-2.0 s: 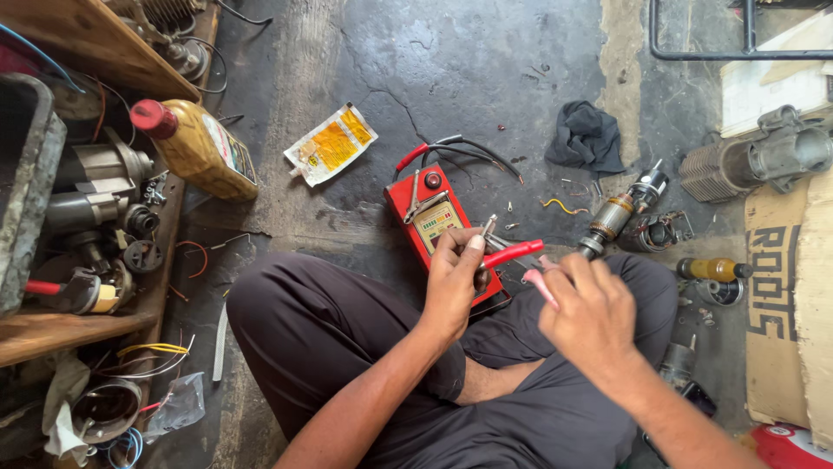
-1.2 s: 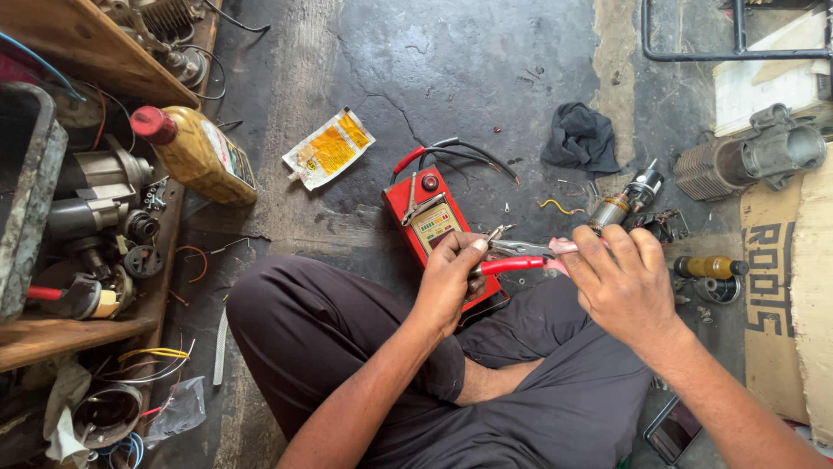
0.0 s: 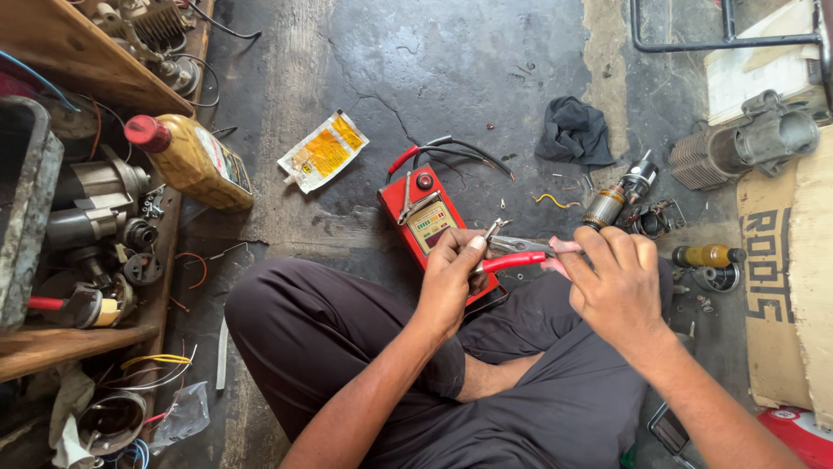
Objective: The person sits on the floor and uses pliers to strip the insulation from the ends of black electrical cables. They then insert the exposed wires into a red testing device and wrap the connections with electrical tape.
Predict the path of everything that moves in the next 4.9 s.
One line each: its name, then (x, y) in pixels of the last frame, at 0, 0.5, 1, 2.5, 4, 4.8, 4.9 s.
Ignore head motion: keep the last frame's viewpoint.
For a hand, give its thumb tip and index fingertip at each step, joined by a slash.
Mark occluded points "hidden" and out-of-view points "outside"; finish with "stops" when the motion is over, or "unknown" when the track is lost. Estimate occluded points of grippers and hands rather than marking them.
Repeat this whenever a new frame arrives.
pink-handled pliers: (552, 253) (552, 245) (538, 255) (529, 266) (534, 260) (573, 253) (569, 257)
red-handled battery clamp: (500, 258) (501, 259) (495, 251) (491, 252) (492, 251) (457, 231) (453, 229)
left hand: (478, 240)/(482, 241) (479, 241)/(483, 243) (472, 238)/(478, 238) (469, 239)/(473, 239) (472, 240)/(475, 238) (456, 232)/(446, 228) (455, 232)/(444, 224)
right hand: (557, 265)/(557, 240) (561, 251)/(561, 228) (534, 263)/(555, 258) (534, 282)/(537, 270) (537, 271)/(547, 262) (587, 277)/(570, 261) (581, 280)/(567, 263)

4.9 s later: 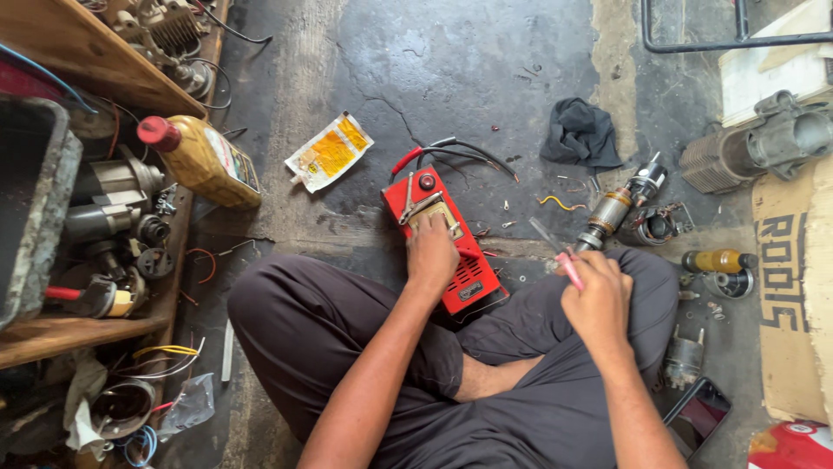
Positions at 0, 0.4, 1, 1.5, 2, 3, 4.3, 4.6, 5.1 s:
pink-handled pliers: (564, 258) (562, 265) (581, 257) (567, 226) (677, 215) (604, 249) (593, 263) (572, 262) (573, 230)
red-handled battery clamp: (452, 228) (441, 242) stops
bare metal battery clamp: (414, 203) (427, 204) (498, 204) (519, 245) (504, 229) (521, 252) (531, 257) (524, 247) (462, 214)
left hand: (453, 231)/(442, 223) (419, 210)/(406, 183) (482, 217)/(500, 201) (515, 260)/(527, 225) (493, 233)/(512, 214) (506, 249)/(526, 239) (514, 257)/(529, 240) (509, 252)/(520, 228) (466, 220)/(451, 209)
right hand: (576, 281)/(561, 265) (574, 287)/(558, 267) (580, 286)/(573, 258) (543, 249)/(545, 235) (650, 221)/(650, 222) (614, 259)/(616, 239) (592, 269)/(613, 268) (578, 266)/(580, 259) (583, 254)/(574, 251)

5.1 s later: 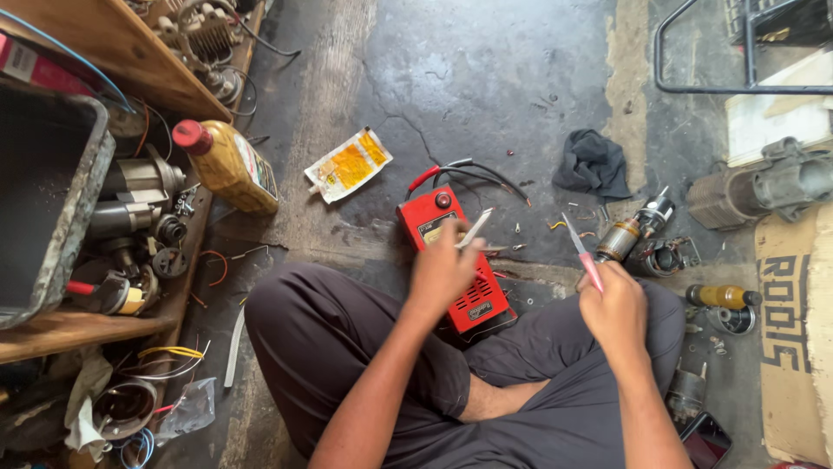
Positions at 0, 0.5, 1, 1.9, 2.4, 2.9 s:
pink-handled pliers: (583, 257) (536, 248) (534, 251) (531, 248) (530, 257) (530, 258)
bare metal battery clamp: (474, 234) (444, 238) stops
small dark motor part with wire: hidden hidden hidden hidden (354, 43) (307, 128)
left hand: (479, 241)/(465, 228) (443, 229)/(424, 206) (294, 83)/(282, 79) (238, 33)/(228, 34) outside (264, 81)/(268, 86)
right hand: (591, 280)/(582, 277) (540, 270)/(548, 257) (531, 285)/(542, 251) (527, 285)/(537, 251) (529, 290)/(538, 257) (530, 290)/(539, 259)

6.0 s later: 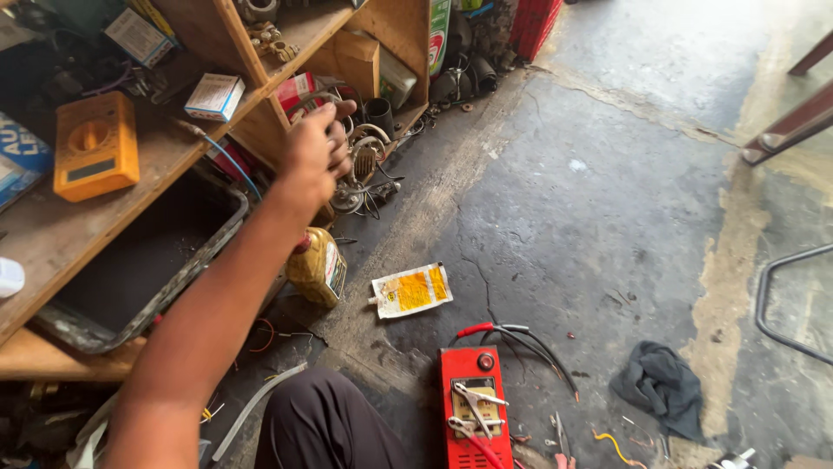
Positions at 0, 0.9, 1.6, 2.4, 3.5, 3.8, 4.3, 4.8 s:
loose grey-black cable piece: (336, 117) (487, 435) outside outside outside outside outside outside
left hand: (333, 103)/(356, 108) (448, 459)/outside outside outside outside outside outside outside

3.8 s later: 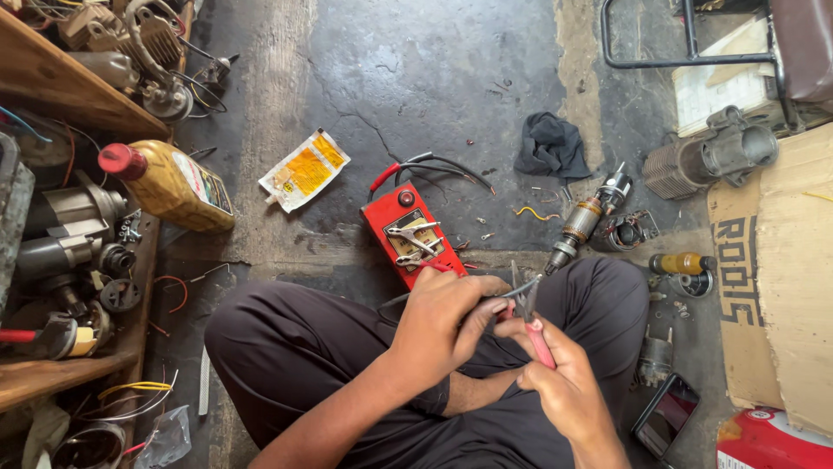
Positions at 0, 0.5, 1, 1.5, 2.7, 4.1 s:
pink-handled pliers: (532, 324) (528, 317) (536, 317) (522, 293) (520, 311) (522, 309)
loose grey-black cable piece: (510, 293) (397, 295) (407, 299) (510, 298) (396, 303) (402, 306)
left hand: (496, 308)/(502, 291) (506, 315)/(506, 291) (506, 318)/(512, 299) (494, 304)/(497, 299) (501, 316)/(476, 307) (502, 293)/(501, 291)
right hand: (530, 374)/(507, 325) (525, 366)/(512, 324) (527, 352)/(519, 336) (521, 301)/(516, 288) (538, 355)/(516, 328) (524, 355)/(507, 307)

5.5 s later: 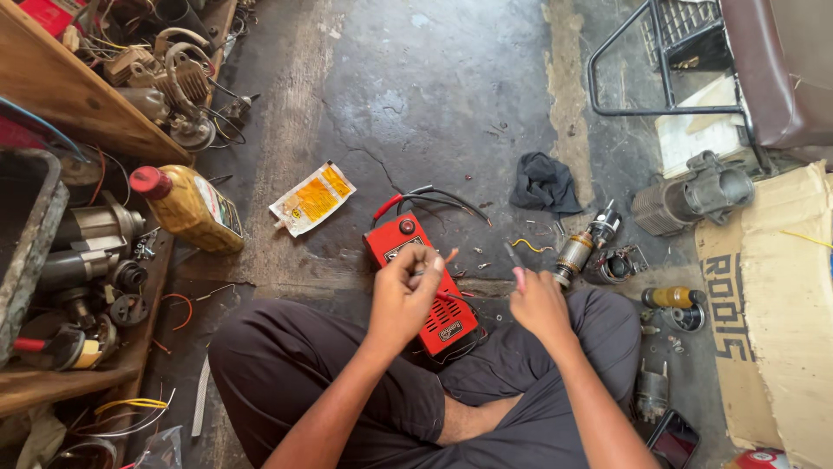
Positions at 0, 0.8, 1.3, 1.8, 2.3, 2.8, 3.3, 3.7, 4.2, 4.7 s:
pink-handled pliers: (518, 270) (517, 260) (516, 252) stops
loose grey-black cable piece: (436, 266) (455, 266) (476, 339) (473, 340) (477, 338) (478, 332) (477, 340) stops
tester's black lead cable: (456, 197) (453, 201) (467, 223) (477, 219) (473, 215) (466, 217) stops
left hand: (440, 262)/(439, 266) (449, 272)/(458, 265) (472, 280)/(478, 276) (472, 271)/(478, 278) (469, 268)/(474, 277) (475, 272)/(476, 273) stops
right hand: (519, 289)/(524, 278) (484, 248)/(483, 251) (482, 283)/(477, 278) (480, 281)/(480, 277) (483, 277)/(486, 262) (487, 277)/(491, 275) (497, 279)/(482, 280) (481, 282)/(487, 271) (495, 278)/(486, 281) (483, 280)/(489, 272)

